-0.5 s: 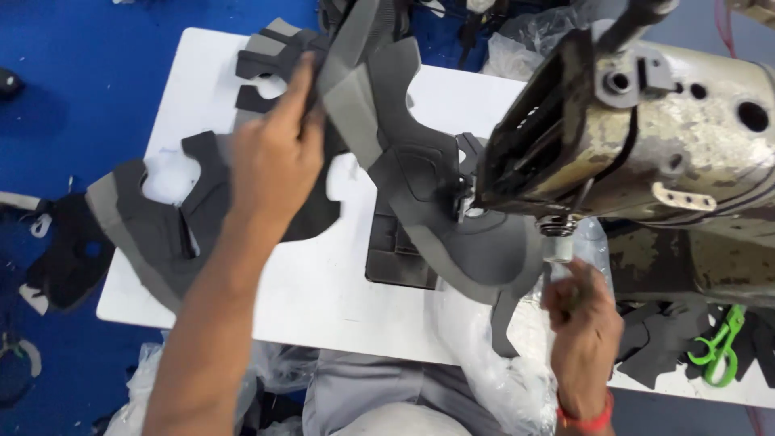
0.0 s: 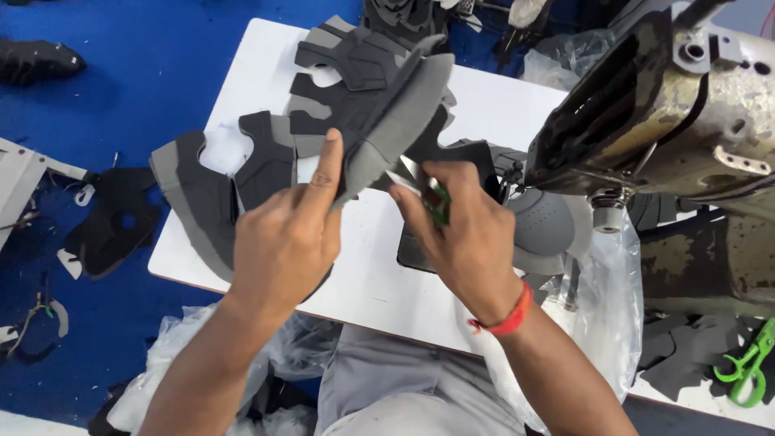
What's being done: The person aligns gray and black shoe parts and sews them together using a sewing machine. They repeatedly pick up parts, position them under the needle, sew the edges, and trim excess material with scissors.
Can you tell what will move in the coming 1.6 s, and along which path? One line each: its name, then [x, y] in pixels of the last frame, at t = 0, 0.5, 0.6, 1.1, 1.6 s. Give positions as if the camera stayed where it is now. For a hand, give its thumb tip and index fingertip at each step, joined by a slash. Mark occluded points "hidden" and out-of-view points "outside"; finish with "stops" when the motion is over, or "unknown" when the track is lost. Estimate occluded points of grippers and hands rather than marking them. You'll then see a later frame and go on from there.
gray and black shoe upper: [390, 119] [343, 88] [313, 83] [360, 77] [360, 77]
gray and black shoe upper: [521, 212] [521, 212] [521, 212] [521, 212] [496, 185]
small green thread snips: [424, 191] [420, 221] [424, 265] [495, 352] [560, 284]
left hand: [328, 198]/[330, 130] [302, 171]/[286, 114] [270, 140]/[254, 84] [386, 153]/[362, 163] [476, 198]/[474, 207]
right hand: [396, 195]/[431, 170] [391, 223]/[417, 212] [398, 269]/[419, 254] [468, 349]/[477, 334] [532, 269]/[559, 234]

